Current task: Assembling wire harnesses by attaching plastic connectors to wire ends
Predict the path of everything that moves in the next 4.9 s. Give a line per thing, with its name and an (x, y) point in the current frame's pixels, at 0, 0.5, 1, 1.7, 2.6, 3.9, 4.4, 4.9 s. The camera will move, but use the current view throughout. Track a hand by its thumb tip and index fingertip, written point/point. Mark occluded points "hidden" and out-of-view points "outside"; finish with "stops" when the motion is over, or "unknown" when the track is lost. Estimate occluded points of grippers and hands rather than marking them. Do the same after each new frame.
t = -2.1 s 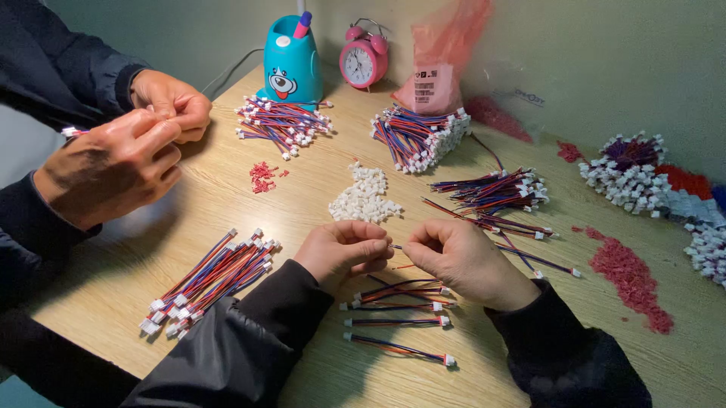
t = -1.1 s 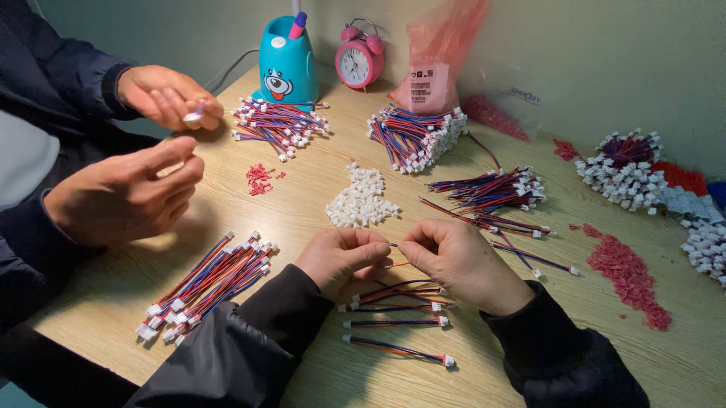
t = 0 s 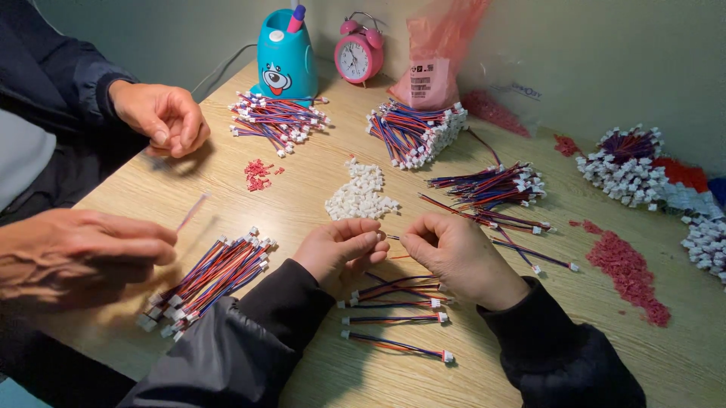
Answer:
multicolored wire harness: (395, 238) (394, 241) (393, 242) (389, 245) (389, 239) (390, 238) (388, 242) (399, 283)
left hand: (377, 236)/(377, 227) (377, 238)/(376, 226) (379, 239)/(375, 227) (382, 241)/(378, 228) (376, 238)/(374, 225) (377, 238)/(374, 226) (379, 241)/(374, 227) (349, 283)/(366, 278)
right hand: (404, 237)/(403, 243) (400, 240)/(401, 245) (399, 244)/(401, 247) (396, 244)/(399, 252) (391, 243)/(399, 247) (394, 239)/(405, 245) (388, 242)/(396, 250) (534, 242)/(532, 238)

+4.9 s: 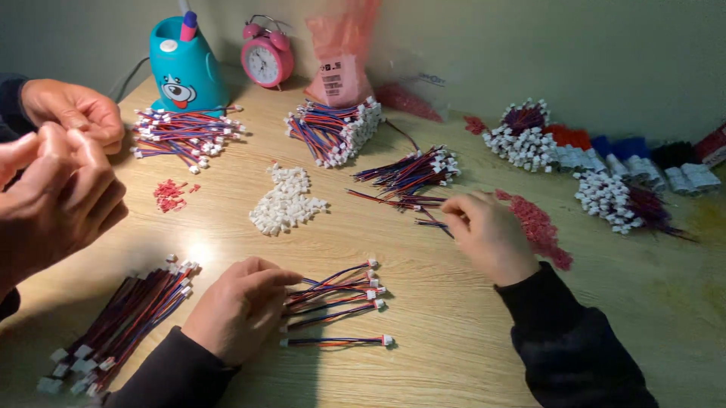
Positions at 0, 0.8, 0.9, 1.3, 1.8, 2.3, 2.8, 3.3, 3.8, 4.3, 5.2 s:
multicolored wire harness: (433, 223) (459, 229) (461, 226) (403, 215) (310, 237) (314, 227) (305, 243) (317, 234) stops
left hand: (281, 291)/(298, 282) (334, 320)/(332, 281) (339, 310)/(331, 268) (353, 248)/(338, 206) (350, 238)/(353, 237) (316, 231)/(318, 232) (324, 245)/(323, 247) (324, 240)/(320, 235) (324, 234)/(321, 239) (318, 230)/(319, 232) (315, 230)/(315, 233)
right hand: (449, 216)/(448, 213) (488, 236)/(491, 237) (492, 233)/(495, 234) (458, 217)/(457, 206) (350, 245)/(350, 233) (377, 218)/(371, 204) (329, 243)/(337, 250) (340, 230)/(343, 242) (338, 233)/(339, 242) (342, 227)/(342, 238) (337, 229)/(336, 228)

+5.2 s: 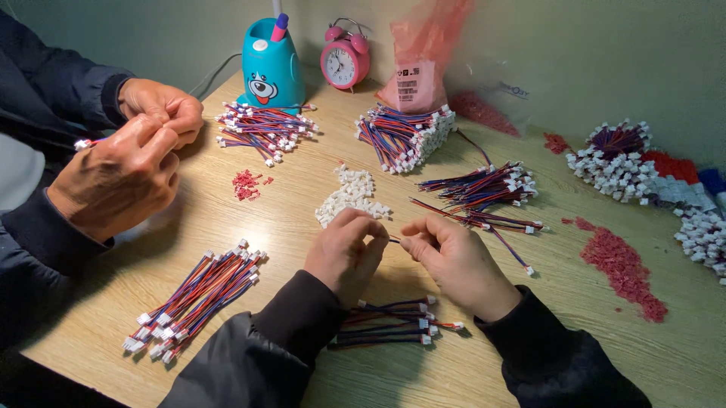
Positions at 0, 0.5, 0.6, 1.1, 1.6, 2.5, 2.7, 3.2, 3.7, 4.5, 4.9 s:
multicolored wire harness: (395, 239) (402, 238) (406, 236) (414, 229) (394, 248) (374, 247) stops
left hand: (381, 235)/(381, 239) (366, 228)/(366, 222) (351, 217)/(350, 213) (384, 220)/(382, 214) (368, 244)/(363, 231) (359, 243)/(362, 237) (360, 244)/(363, 238) (364, 248)/(368, 240) (367, 249)/(369, 240) (361, 241)/(363, 236) (361, 243)/(364, 236)
right hand: (404, 238)/(402, 236) (409, 240)/(405, 244) (415, 238)/(413, 243) (422, 232)/(420, 237) (401, 251)/(400, 259) (384, 250)/(386, 260) stops

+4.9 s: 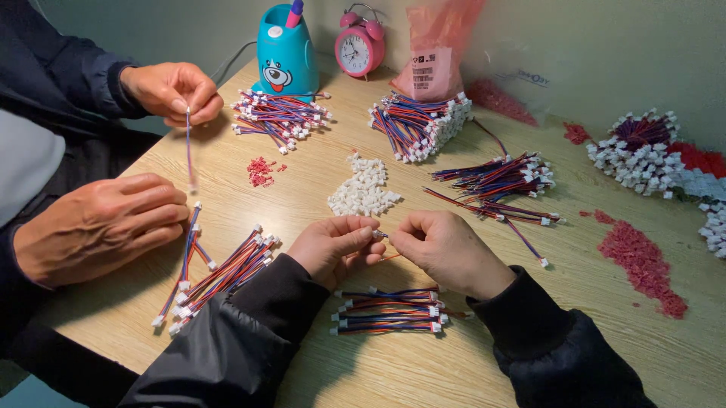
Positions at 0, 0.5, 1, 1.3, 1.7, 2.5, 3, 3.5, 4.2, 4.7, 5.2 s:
multicolored wire harness: (387, 236) (388, 237) (387, 233) (386, 235) (386, 235) (389, 241) (389, 242) (387, 243) (385, 238) (379, 240) (375, 224)
right hand: (395, 239)/(399, 251) (395, 240)/(400, 251) (394, 236)/(399, 247) (393, 239)/(397, 249) (394, 237)/(399, 249) (394, 240)/(399, 250) (396, 243)/(396, 248) (393, 242)/(395, 246) (392, 236)/(392, 242) (384, 231)/(389, 241) (380, 230)/(375, 226)

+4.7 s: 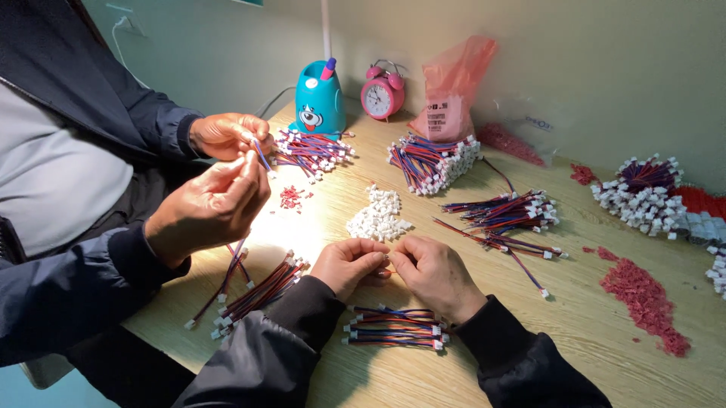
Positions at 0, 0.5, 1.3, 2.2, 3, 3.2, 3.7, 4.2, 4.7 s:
multicolored wire harness: (389, 261) (385, 246) (386, 246) (386, 250) (409, 305) hidden hidden hidden hidden
multicolored wire harness: (528, 272) (528, 272) (528, 272) (528, 272) (523, 271) (532, 265) (569, 237) (439, 271) (434, 256)
left hand: (384, 256)/(386, 248) (378, 245)/(381, 239) (375, 243)/(380, 240) (382, 248)/(385, 244) (398, 331)/(398, 298) (397, 340)/(403, 310) (422, 310)/(423, 274) (433, 274)/(432, 281) (394, 262)/(396, 267)
right hand: (392, 252)/(396, 261) (389, 251)/(384, 247) (388, 250)/(391, 249) (384, 250)/(389, 255) (542, 291)/(549, 298) (565, 280)/(570, 287) (614, 265)/(605, 251) (446, 286)/(441, 251) (473, 250)/(480, 229)

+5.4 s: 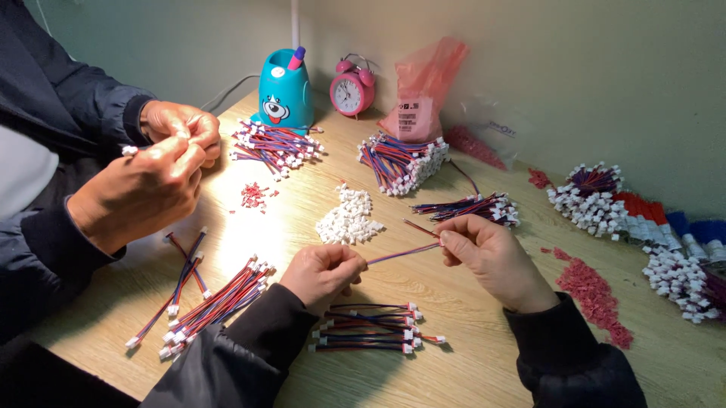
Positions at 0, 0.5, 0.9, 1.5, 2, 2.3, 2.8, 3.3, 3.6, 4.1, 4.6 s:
multicolored wire harness: (403, 253) (430, 259) (436, 260) (399, 257) (375, 263) (376, 255) (370, 250) (370, 251) (369, 252) (382, 248) (383, 248)
left hand: (364, 264)/(364, 271) (424, 262)/(424, 261) (424, 263)/(422, 262) (371, 266)/(372, 264) (370, 265)/(373, 261) (364, 257)/(362, 254) (363, 249)/(361, 250) (358, 248)/(359, 246) (363, 249)/(364, 249) (338, 250)/(341, 241) (340, 255)/(340, 250)
right hand: (440, 234)/(436, 229) (436, 245)/(425, 234) (435, 249)/(430, 230) (426, 243)/(428, 230) (383, 263)/(382, 269) (393, 257)/(392, 264) (380, 251)/(381, 259) (375, 248)/(372, 245) (373, 254)/(374, 256) (385, 247)/(387, 253) (388, 248)/(387, 253)

